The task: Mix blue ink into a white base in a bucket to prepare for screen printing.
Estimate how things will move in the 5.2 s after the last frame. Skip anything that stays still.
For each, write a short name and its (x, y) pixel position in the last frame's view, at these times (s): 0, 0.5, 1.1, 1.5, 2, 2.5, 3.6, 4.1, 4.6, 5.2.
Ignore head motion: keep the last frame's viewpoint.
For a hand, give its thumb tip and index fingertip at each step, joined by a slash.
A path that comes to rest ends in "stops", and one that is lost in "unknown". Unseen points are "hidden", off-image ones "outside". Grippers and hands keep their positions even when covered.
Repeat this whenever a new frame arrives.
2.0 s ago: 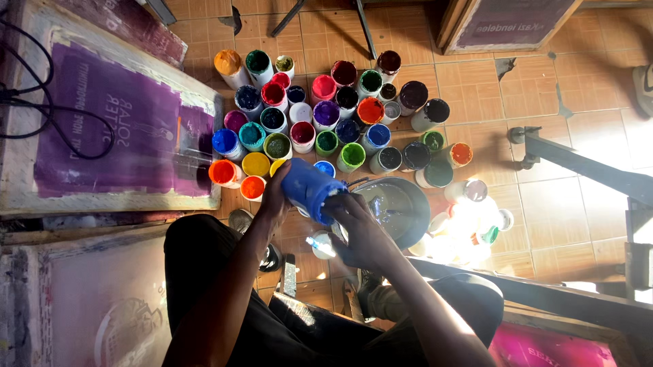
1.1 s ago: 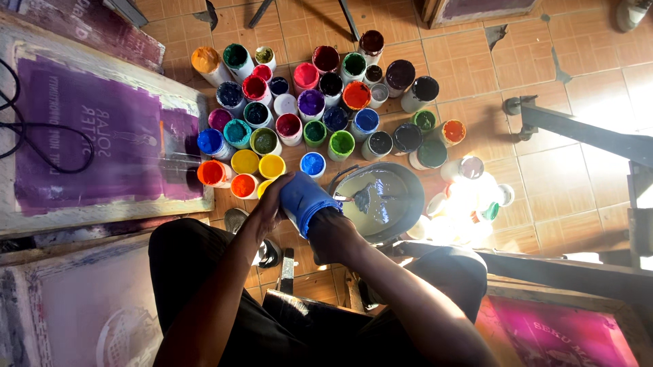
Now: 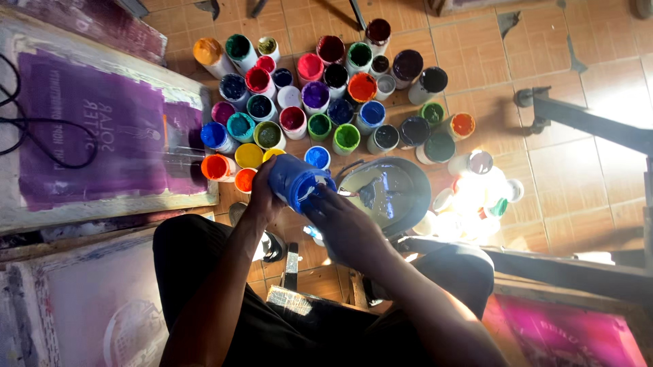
blue ink jar: (300, 183) (297, 175) (298, 171) (293, 174) (285, 165) (290, 168) (301, 178) (304, 168) (306, 169) (309, 177)
small ink-stained rag: (311, 192) hidden hidden hidden hidden hidden hidden (345, 199) (346, 196) hidden
left hand: (276, 151)/(282, 161) (264, 146)/(269, 154) (271, 146)/(273, 147) (268, 149)/(267, 149) (252, 146)/(253, 147) (257, 146)/(261, 147) (275, 149)/(276, 154) (271, 140)/(273, 144) (272, 142)/(275, 147) (283, 148)/(281, 151)
right hand: (329, 235)/(304, 208) (339, 189)/(334, 180) (346, 191)/(342, 176) (333, 195)/(330, 186) (338, 191)/(318, 175) (329, 186)/(315, 167) (325, 212)/(326, 204) (338, 200)/(331, 190) (336, 205)/(332, 188) (326, 217)/(324, 206)

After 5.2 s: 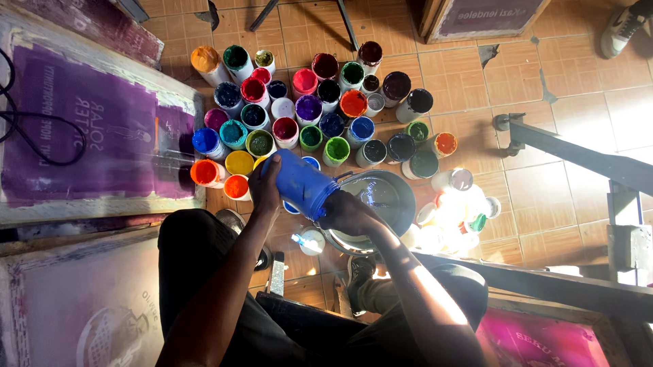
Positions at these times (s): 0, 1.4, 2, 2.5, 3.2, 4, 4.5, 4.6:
small ink-stained rag: hidden (326, 195) (328, 196) (336, 190) (332, 189) (331, 190) (355, 205) (354, 203)
right hand: (319, 223)/(317, 213) (320, 206)/(320, 196) (321, 210)/(323, 199) (332, 198)/(332, 191) (325, 198)/(327, 190) (323, 199)/(324, 193) (351, 191)/(349, 181) (357, 184)/(350, 174)

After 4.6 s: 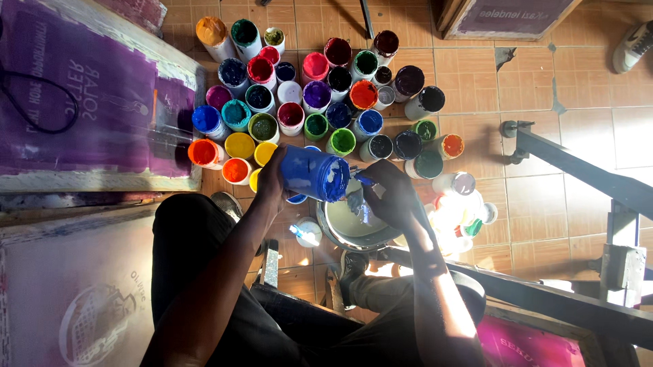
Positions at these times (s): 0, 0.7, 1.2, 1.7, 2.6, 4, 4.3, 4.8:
blue ink jar: (313, 173) (316, 185) (308, 191) (306, 188) (308, 179) (304, 173) (308, 181) (315, 177)
small ink-stained rag: (360, 202) hidden hidden hidden hidden (361, 204) (360, 204) (372, 212)
left hand: (283, 141)/(284, 156) (298, 150)/(290, 159) (294, 156)/(288, 161) (291, 153)/(285, 165) (288, 146)/(287, 155) (270, 144)/(280, 156) (271, 150)/(282, 155) (280, 145)/(288, 151)
right hand: (365, 183)/(358, 172) (337, 217)/(333, 210) (318, 223)/(312, 213) (310, 219)/(305, 204) (318, 208)/(316, 184) (352, 218)/(354, 224) (355, 207)/(357, 202) (365, 209)/(369, 210)

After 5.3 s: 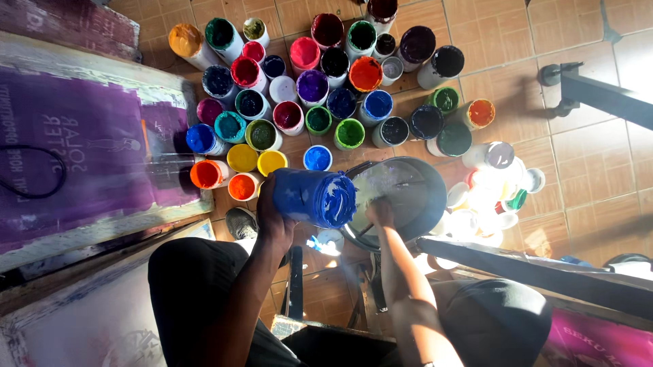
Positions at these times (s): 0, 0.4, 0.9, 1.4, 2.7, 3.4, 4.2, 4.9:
blue ink jar: (313, 198) (315, 197) (313, 198) (316, 199) (312, 211) (323, 212) (314, 194) (319, 196)
small ink-stained rag: hidden hidden hidden hidden (358, 205) (360, 203) (366, 204) (381, 197)
left hand: (268, 171)/(277, 172) (269, 171)/(278, 171) (268, 171)/(277, 172) (271, 169)/(277, 170) (283, 170)/(303, 180) (288, 173)/(303, 181) (273, 166)/(290, 165) (277, 166)/(294, 166)
right hand: (374, 203)/(374, 207) (371, 219)/(368, 225) (355, 217)/(355, 217) (346, 218)/(347, 222) (355, 208)/(354, 206) (360, 207)/(363, 215) (372, 193)/(361, 198) (379, 207)/(381, 207)

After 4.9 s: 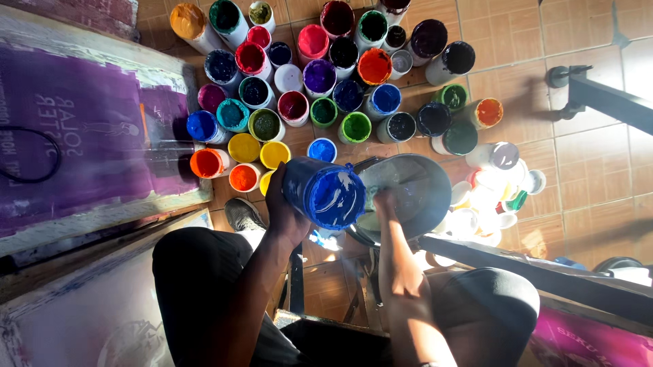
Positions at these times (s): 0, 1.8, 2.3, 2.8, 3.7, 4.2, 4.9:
small ink-stained rag: (380, 193) (396, 188) (380, 190) (389, 200) (397, 190) (391, 186) (395, 180)
left hand: (282, 161)/(299, 161) (286, 169)/(299, 171) (298, 164)/(310, 166) (289, 166)/(307, 166) (292, 162)/(308, 167) stops
right hand: (377, 202)/(379, 203) (384, 180)/(385, 184) (372, 191)/(377, 182) (382, 198)/(393, 191) (403, 180)/(402, 184) (389, 179)/(385, 181) (394, 180)/(392, 185)

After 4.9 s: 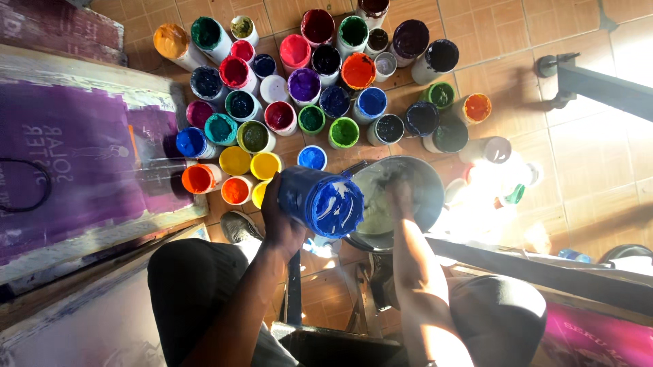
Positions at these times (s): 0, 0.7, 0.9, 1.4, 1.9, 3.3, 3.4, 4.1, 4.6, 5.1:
small ink-stained rag: (392, 180) (376, 186) (381, 189) (377, 188) (378, 208) (380, 185) (381, 186) (376, 186) (349, 199) (391, 191)
left hand: (278, 169)/(295, 169) (281, 168)/(294, 170) (281, 172)/(295, 173) (275, 169)/(286, 167) (262, 168)/(283, 165) (273, 173)/(287, 173) (271, 171)/(286, 171) (278, 166)/(288, 167) (278, 168)/(287, 166) (284, 169)/(288, 165)
right hand: (390, 180)/(389, 186) (368, 186)/(366, 189) (377, 187)/(378, 190) (385, 191)/(384, 182) (382, 196)/(382, 192) (377, 179)/(377, 178) (377, 183)/(374, 188) (372, 184)/(371, 181) (340, 198)/(347, 202) (384, 183)/(386, 182)

